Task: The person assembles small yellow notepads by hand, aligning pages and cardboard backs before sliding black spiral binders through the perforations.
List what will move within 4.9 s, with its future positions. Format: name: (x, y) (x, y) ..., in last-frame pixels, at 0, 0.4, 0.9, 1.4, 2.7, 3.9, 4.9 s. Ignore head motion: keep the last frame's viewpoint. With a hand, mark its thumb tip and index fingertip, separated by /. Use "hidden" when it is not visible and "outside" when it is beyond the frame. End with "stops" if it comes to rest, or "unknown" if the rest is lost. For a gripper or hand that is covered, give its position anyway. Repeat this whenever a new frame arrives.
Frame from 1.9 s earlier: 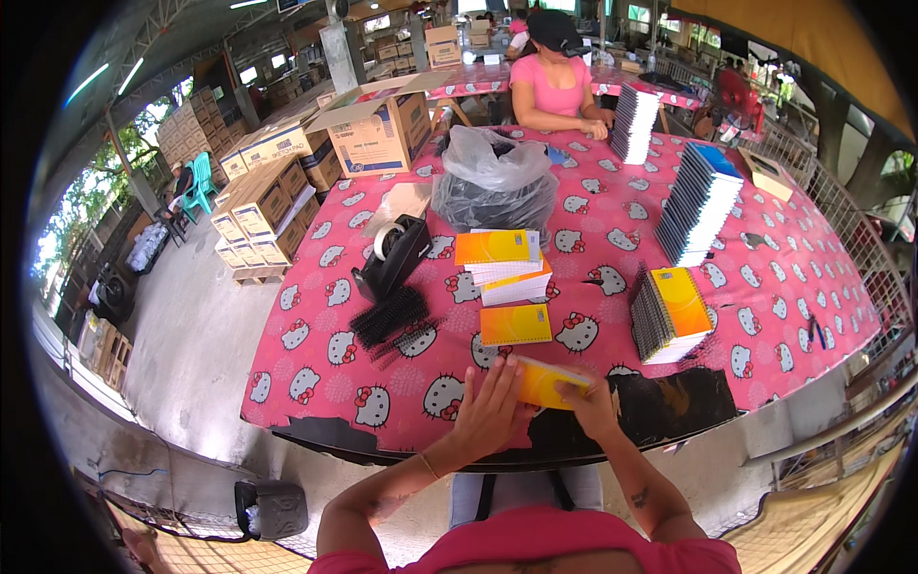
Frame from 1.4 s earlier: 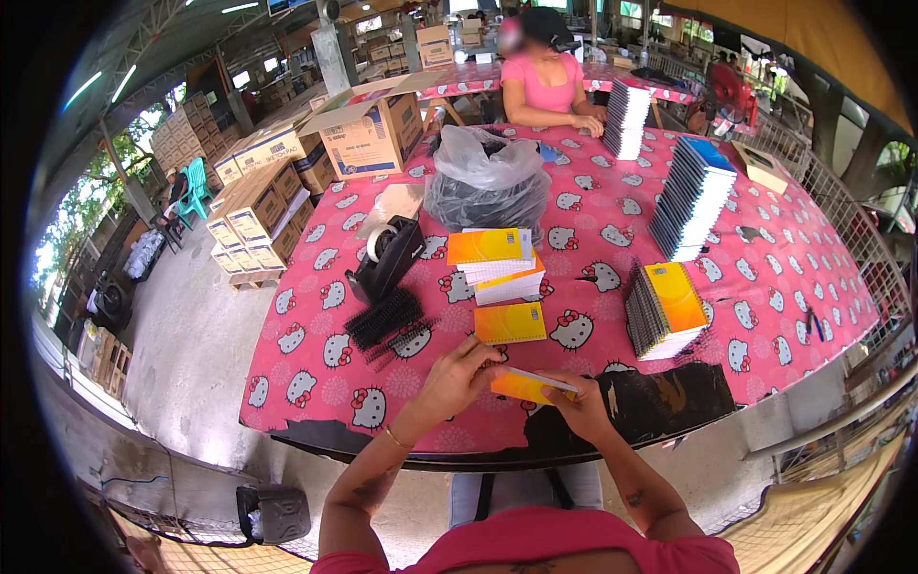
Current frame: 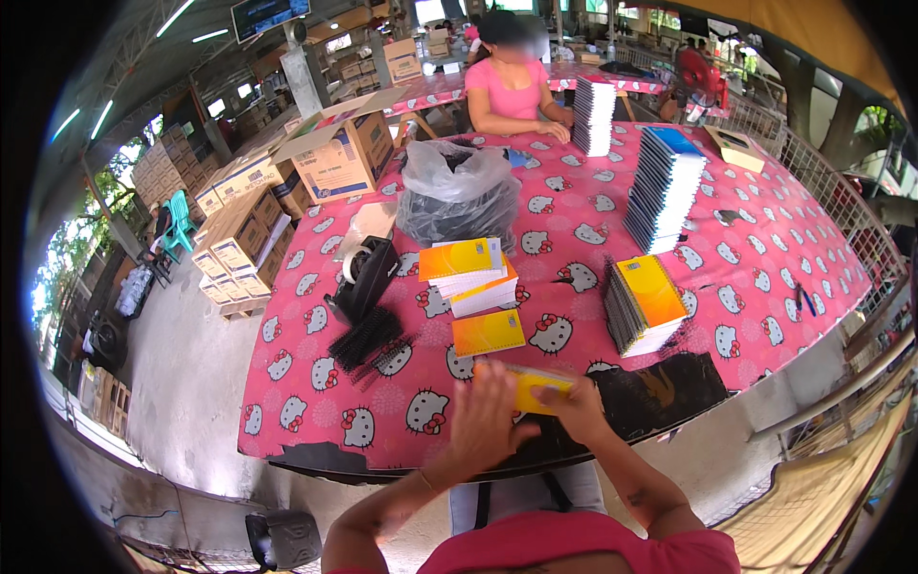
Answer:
yellow-orange notepad: (534, 390) (521, 390) (506, 393) (515, 393) (650, 292) stops
yellow-orange notepad: (488, 333) (488, 333) (488, 333) (488, 333) (488, 333) (527, 388) (525, 383)
black spiral coil: (514, 369) (496, 378) (465, 384) (513, 384) (631, 297) stops
black spiral coil: hidden hidden hidden hidden hidden (397, 352) (462, 377)
left hand: (530, 417)/(501, 367) (539, 406)/(508, 353) (542, 416)/(517, 366) (527, 390)/(524, 375) (499, 381)/(503, 367) (420, 347)/(410, 332) (472, 381)/(472, 370)
right hand: (534, 394)/(526, 374) (520, 399)/(512, 371) (514, 402)/(508, 393) (521, 400)/(518, 384) (647, 342)/(649, 294) (539, 391)/(543, 371) (536, 387)/(530, 376)

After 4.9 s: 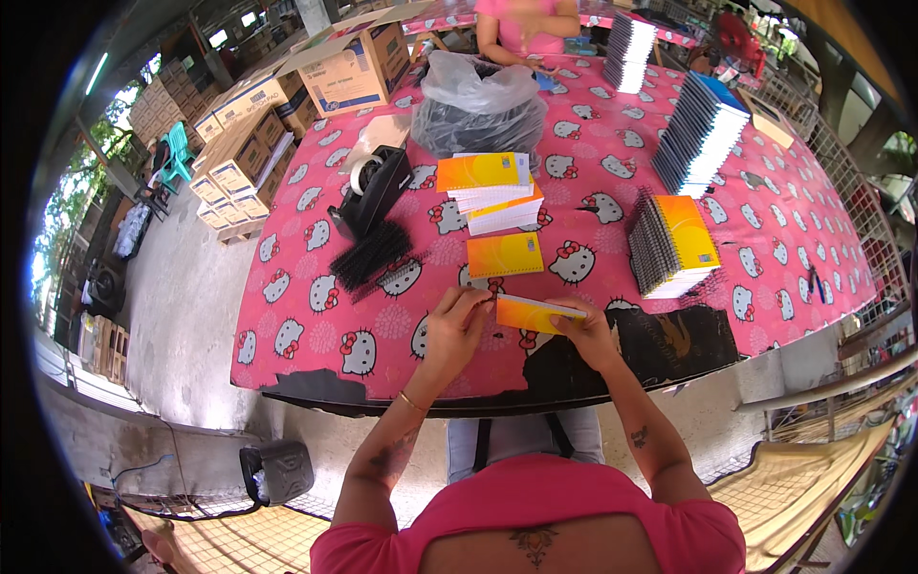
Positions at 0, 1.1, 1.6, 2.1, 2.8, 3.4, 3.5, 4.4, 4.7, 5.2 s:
yellow-orange notepad: (539, 314) (537, 312) (542, 324) (543, 329) (530, 318) (525, 318) (519, 322) (512, 321) (524, 326) (544, 332)
black spiral coil: (475, 301) (483, 277) (491, 287) (499, 296) (507, 293) (496, 302) (484, 300) (513, 310) (534, 313) (545, 318)
left hand: (486, 307)/(487, 295) (503, 292)/(492, 268) (532, 315)/(501, 260) (539, 316)/(500, 257) (559, 366)/(535, 308) (561, 353)/(537, 294) (560, 357)/(537, 298) (560, 357)/(548, 310) (548, 326)/(551, 312) (541, 326)/(542, 311)
right hand: (552, 319)/(546, 307) (552, 318)/(546, 302) (549, 323)/(545, 306) (552, 323)/(543, 302) (547, 318)/(539, 298) (530, 338)/(524, 323) (529, 338)/(523, 324) (534, 330)/(528, 319) (562, 327)/(556, 315) (573, 316)/(579, 301)

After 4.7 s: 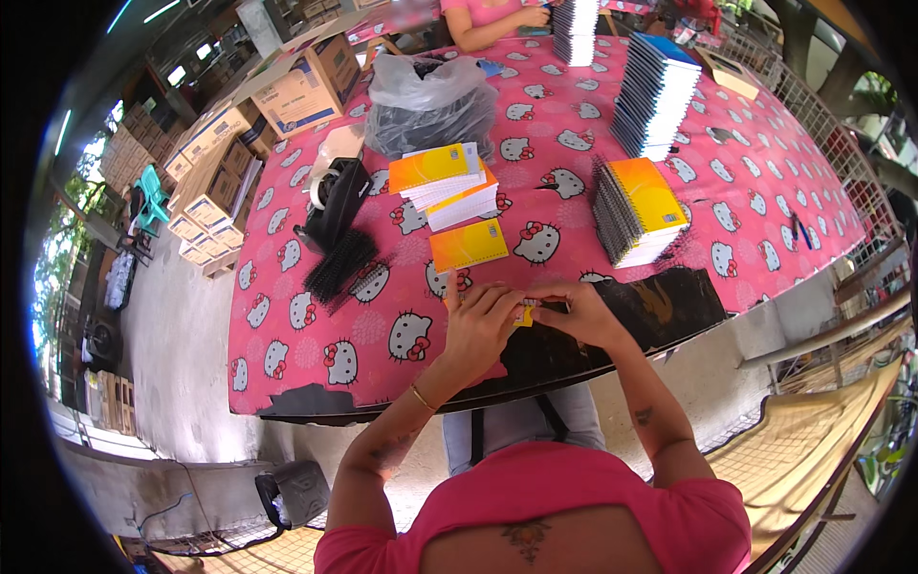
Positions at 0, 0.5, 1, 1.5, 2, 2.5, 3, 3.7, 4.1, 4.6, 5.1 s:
yellow-orange notepad: (495, 313) (514, 317) (649, 186) stops
yellow-orange notepad: (468, 245) (468, 245) (477, 242) (486, 295) (497, 307) (497, 300) (498, 301) (500, 305) (498, 305) (499, 305) (510, 306)
black spiral coil: (505, 298) (515, 303) (627, 193) stops
black spiral coil: hidden hidden hidden hidden (367, 275) (408, 297) (429, 305) (434, 298) (433, 299) (434, 290) (448, 287)
left hand: (518, 310)/(519, 296) (509, 311)/(507, 296) (473, 249)/(473, 235) (492, 330)/(480, 282) (396, 283)/(389, 265) (421, 292)/(419, 284) (444, 301)/(443, 290) (451, 297)/(453, 280) (450, 292)/(455, 287) (470, 306)/(454, 263) (501, 323)/(463, 277)
right hand: (533, 309)/(526, 297) (541, 296)/(544, 281) (666, 183)/(670, 157) (591, 291)/(590, 250) (530, 315)/(518, 298) (513, 304)/(516, 290) (510, 304)/(502, 290) (510, 311)/(499, 297) (510, 309)/(499, 297) (511, 308)/(502, 293) (512, 308)/(504, 290)

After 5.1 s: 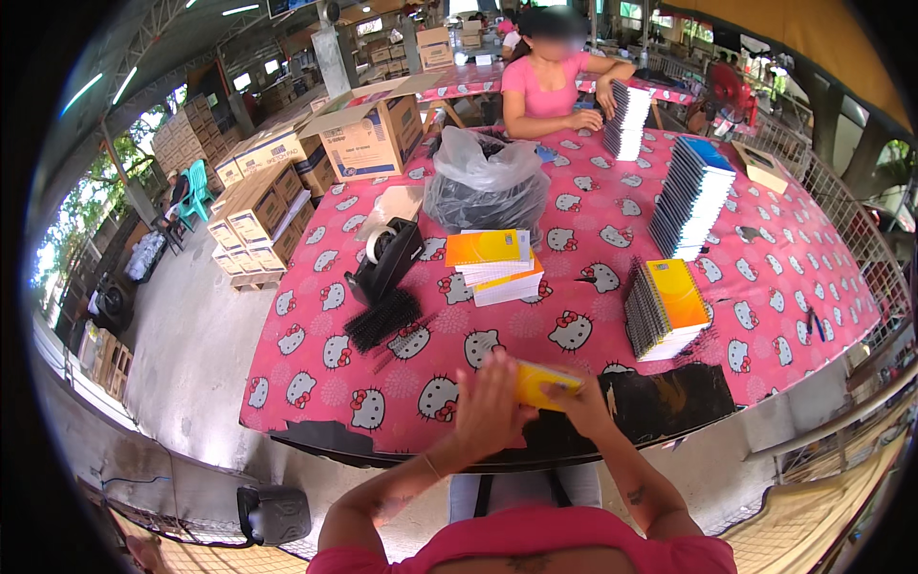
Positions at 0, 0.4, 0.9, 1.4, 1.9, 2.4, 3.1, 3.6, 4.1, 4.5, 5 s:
yellow-orange notepad: (541, 385) (545, 385) (537, 386) (536, 377) (535, 376) (527, 377) (536, 380) (558, 376) (678, 292) stops
black spiral coil: (488, 359) (469, 337) (499, 355) (510, 362) (516, 367) (517, 367) (550, 371) (566, 366) (657, 295) stops
left hand: (530, 399)/(503, 352) (537, 395)/(506, 340) (550, 400)/(518, 343) (559, 398)/(537, 342) (550, 400)/(549, 365) (560, 424)/(551, 371) (553, 382)/(556, 369) (553, 371)/(563, 360) (650, 308)/(663, 305) (540, 284)/(544, 265) (480, 238)/(468, 227)
right hand: (542, 386)/(538, 370) (545, 385)/(539, 369) (539, 388)/(532, 368) (538, 384)/(532, 369) (540, 386)/(536, 380) (540, 386)/(534, 378) (573, 381)/(568, 371) (589, 368)/(599, 356) (685, 330)/(699, 296) (692, 348)/(708, 319) (526, 275)/(545, 249)

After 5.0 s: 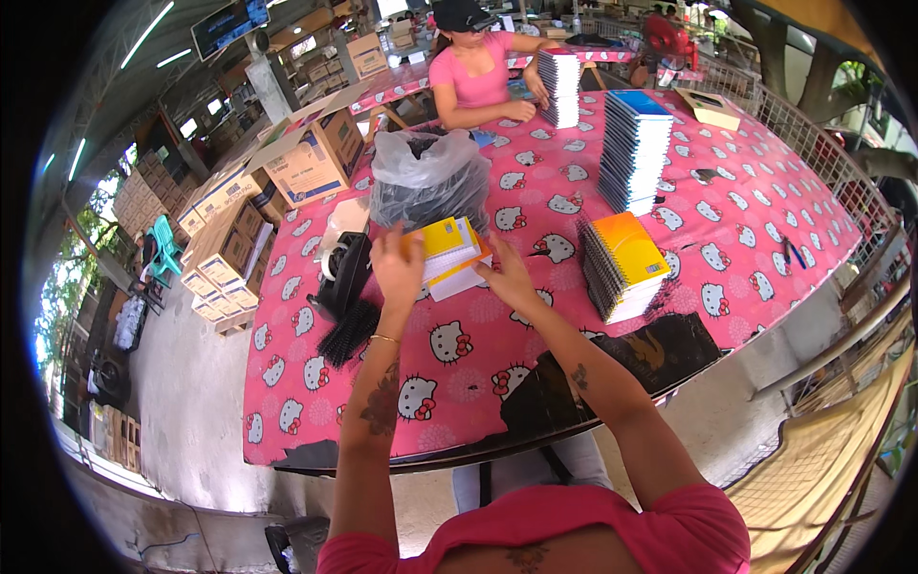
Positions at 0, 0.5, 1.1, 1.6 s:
stack of unbound yellow notepads: (436, 245) (409, 260) (423, 278) (480, 340)
left hand: (416, 240)/(403, 232) (388, 255)/(392, 260) (406, 285)/(394, 269) (473, 366)/(442, 322)
right hand: (469, 265)/(483, 235) (448, 310)/(452, 269) (476, 284)/(482, 249) (505, 361)/(513, 301)

